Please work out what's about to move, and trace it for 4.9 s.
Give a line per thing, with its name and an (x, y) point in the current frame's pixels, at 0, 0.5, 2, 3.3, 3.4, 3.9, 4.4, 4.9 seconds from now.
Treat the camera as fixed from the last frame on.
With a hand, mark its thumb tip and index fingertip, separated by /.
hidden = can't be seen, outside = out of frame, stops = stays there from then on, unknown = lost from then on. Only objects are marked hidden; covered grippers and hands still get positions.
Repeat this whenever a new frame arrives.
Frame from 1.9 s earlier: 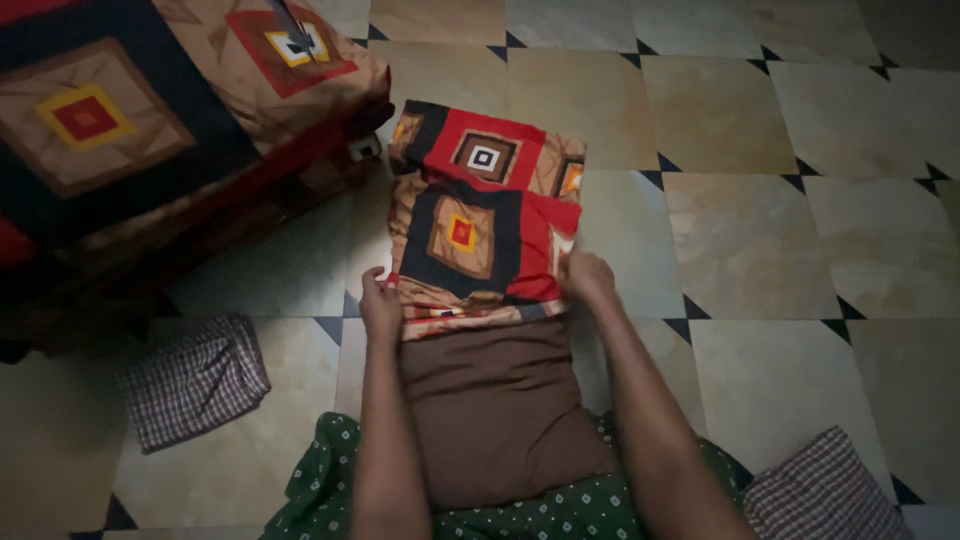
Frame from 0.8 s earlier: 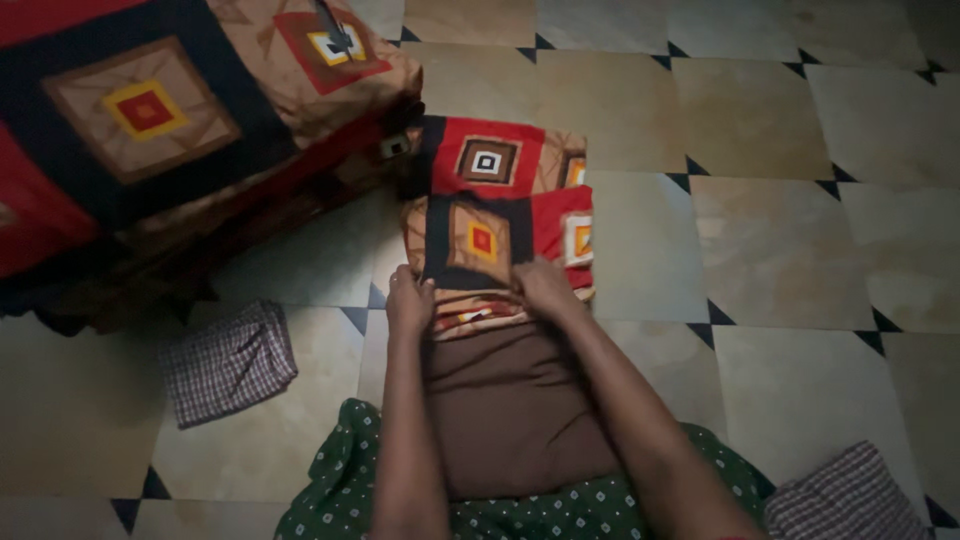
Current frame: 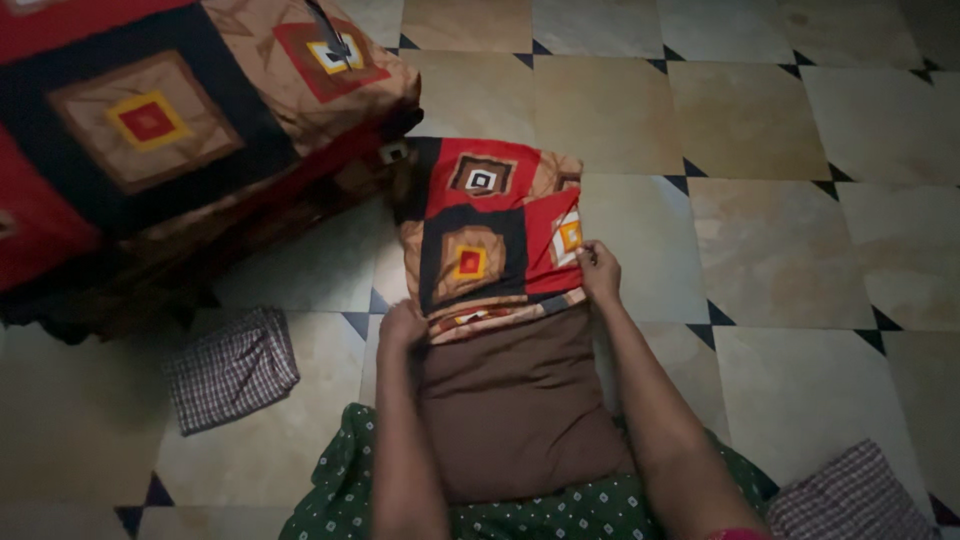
red, black and tan patterned pillowcase: (490, 235) (509, 240) (506, 246) (497, 257) (497, 259) (499, 248) (494, 259) (493, 257)
left hand: (416, 310)/(416, 311) (422, 299)/(413, 285) (525, 310)/(526, 306) (420, 336)/(427, 319) (420, 341)/(425, 326) (420, 277)/(416, 272) (425, 318)/(421, 317) (410, 296)/(413, 285)
right hand: (579, 251)/(583, 247) (587, 324)/(587, 322) (587, 301)/(583, 297) (577, 279)/(589, 259) (576, 285)/(584, 268) (545, 260)/(548, 242) (512, 273)/(512, 252) (528, 293)/(517, 287)

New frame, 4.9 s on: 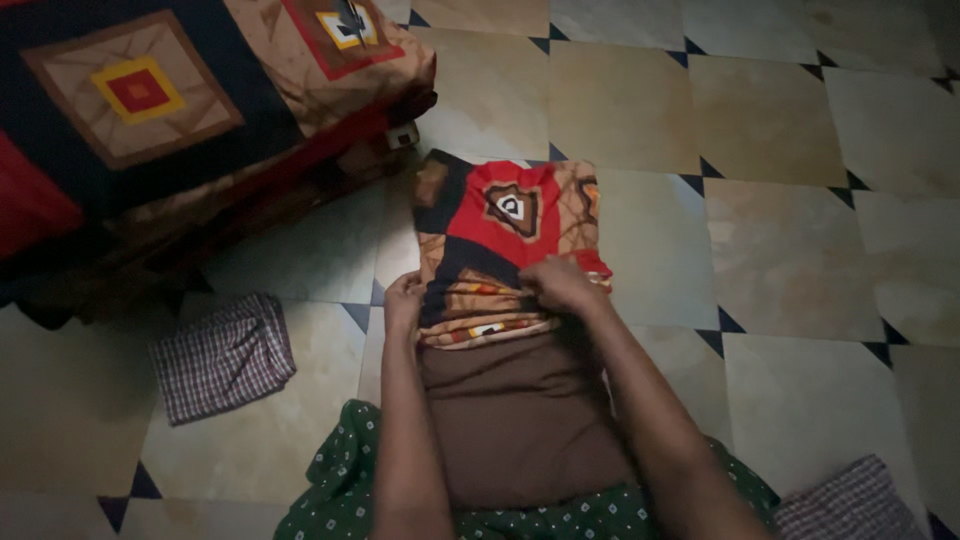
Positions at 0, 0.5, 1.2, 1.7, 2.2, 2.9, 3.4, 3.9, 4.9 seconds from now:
left hand: (418, 286)/(421, 275) (435, 308)/(437, 308) (427, 296)/(425, 308) (422, 286)/(418, 282) (421, 284)/(424, 290) (421, 315)/(419, 315) (433, 276)/(428, 270) (437, 290)/(437, 285) (425, 299)/(425, 294)
right hand: (543, 291)/(531, 284) (457, 283)/(447, 265) (453, 287)/(445, 269) (467, 325)/(458, 320) (600, 247)/(598, 241) (595, 284)/(597, 272) (583, 269)/(592, 257) (573, 271)/(571, 267) (596, 253)/(589, 246)

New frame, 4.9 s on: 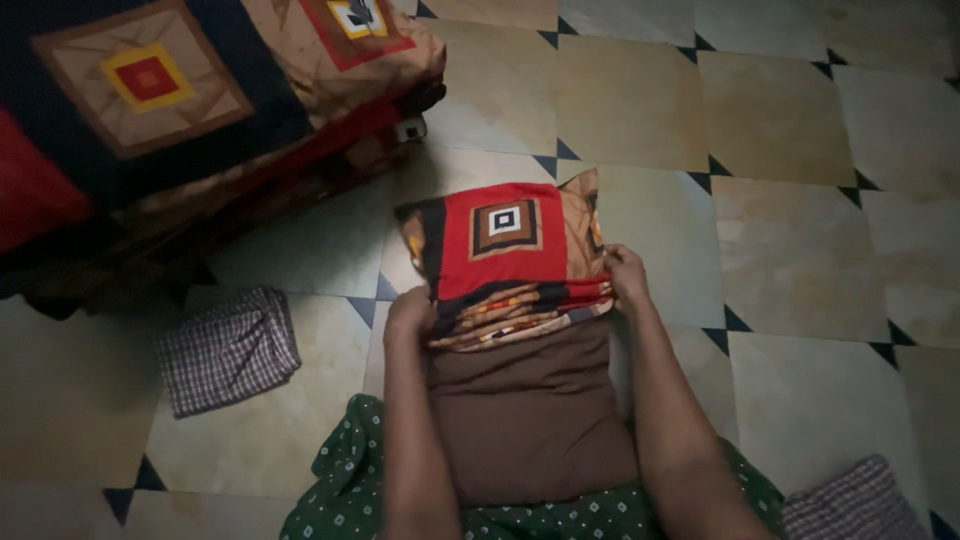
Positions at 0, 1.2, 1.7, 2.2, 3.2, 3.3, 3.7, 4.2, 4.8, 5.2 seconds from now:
red, black and tan patterned pillowcase: (511, 261) (506, 264) (518, 260) (508, 271) (517, 267) (518, 269) (515, 271) (525, 277) stops
left hand: (431, 299)/(430, 294) (450, 282)/(451, 278) (432, 284)/(428, 271) (424, 309)/(423, 305) (445, 281)/(437, 270) (441, 284)/(436, 281) (441, 285)/(438, 276) (484, 308)/(464, 277) (441, 289)/(444, 291) (438, 300)/(439, 291)
right hand: (602, 254)/(596, 247) (565, 276)/(565, 272) (591, 286)/(590, 279) (602, 258)/(600, 257) (560, 273)/(562, 254) (564, 280)/(555, 258) (548, 279)/(551, 270) (512, 289)/(504, 279) (465, 325)/(452, 298) (467, 344)/(461, 338)

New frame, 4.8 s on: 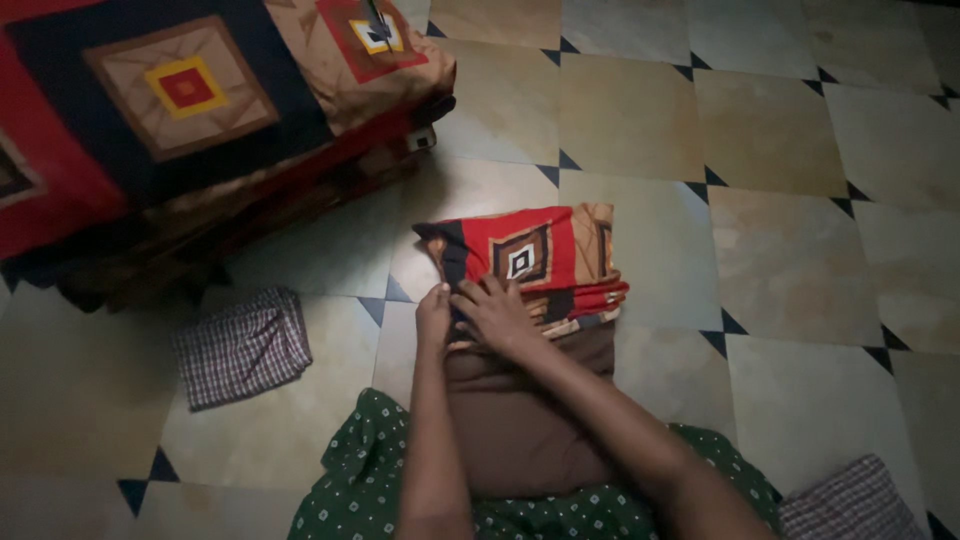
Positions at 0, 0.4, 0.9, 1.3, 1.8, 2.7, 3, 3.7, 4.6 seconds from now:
red, black and tan patterned pillowcase: (526, 273) (528, 272) (526, 273) (526, 271) (543, 280) (525, 270) (592, 220) (554, 194) (549, 198)
brown pillow: (523, 409) (522, 411) (530, 398) (535, 399) (532, 406) (531, 398) (575, 385) (597, 322) (522, 326)
left hand: (444, 287)/(447, 290) (441, 298)/(442, 290) (451, 327)/(428, 301) (462, 330)/(439, 310) (445, 327)/(443, 317) (458, 339)/(436, 297) (504, 326)/(486, 302) (513, 328)/(483, 313) (450, 287)/(444, 264)
right hand: (467, 319)/(456, 293) (469, 338)/(464, 332) (610, 310)/(625, 289) (601, 302)/(615, 281) (606, 345)/(606, 323) (571, 321)/(606, 283) (620, 284)/(648, 250) (533, 333)/(525, 304) (582, 292)/(597, 281)

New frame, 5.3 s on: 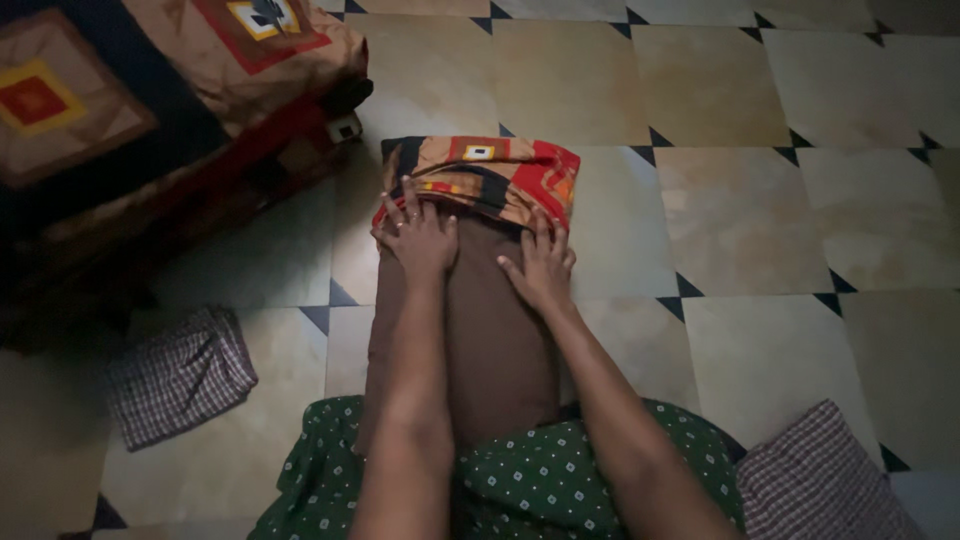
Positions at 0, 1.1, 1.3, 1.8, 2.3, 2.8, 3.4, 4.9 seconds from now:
red, black and tan patterned pillowcase: (480, 179) (492, 248) (488, 250) (484, 259) (478, 252) (475, 258) (456, 277) (452, 232)
brown pillow: (473, 320) (480, 380) (479, 389) (464, 397) (455, 391) (453, 399) (478, 411) (465, 382)
left hand: (450, 219)/(425, 196) (425, 303)/(433, 292) (426, 311)/(437, 294) (393, 294)/(386, 285) (386, 275)/(371, 267) (379, 336)/(383, 322) (389, 394)/(379, 370) (412, 341)/(414, 322)
right hand: (502, 260)/(527, 230) (560, 319)/(582, 297) (552, 320)/(559, 299) (536, 354)/(532, 352) (470, 344)/(460, 312) (475, 342)/(459, 315) (539, 336)/(555, 297) (474, 350)/(454, 330)

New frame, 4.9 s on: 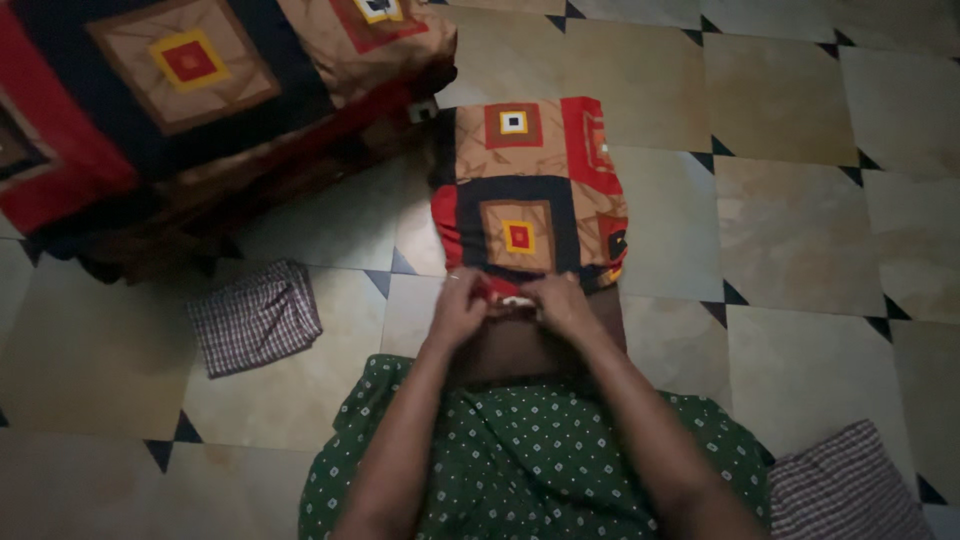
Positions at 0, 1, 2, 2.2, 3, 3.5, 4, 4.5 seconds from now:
red, black and tan patterned pillowcase: (526, 202) (524, 226) (523, 221) (525, 222) (522, 220) (528, 228) stops
brown pillow: (523, 341) (539, 365) (551, 358) (550, 358) (557, 360) (554, 362) (556, 366) (552, 358)
left hand: (481, 297)/(485, 280) (469, 310)/(467, 301) (510, 308)/(509, 275) (492, 293)/(489, 260) (535, 335)/(535, 297) (521, 333)/(536, 312) (525, 342)/(535, 335) (516, 323)/(530, 304)
right hand: (533, 314)/(516, 294) (525, 292)/(528, 253) (591, 264)/(593, 241) (597, 264)/(604, 253) (606, 262)/(617, 239) (610, 263)/(618, 253) (604, 256)/(603, 250) (599, 256)/(609, 242)

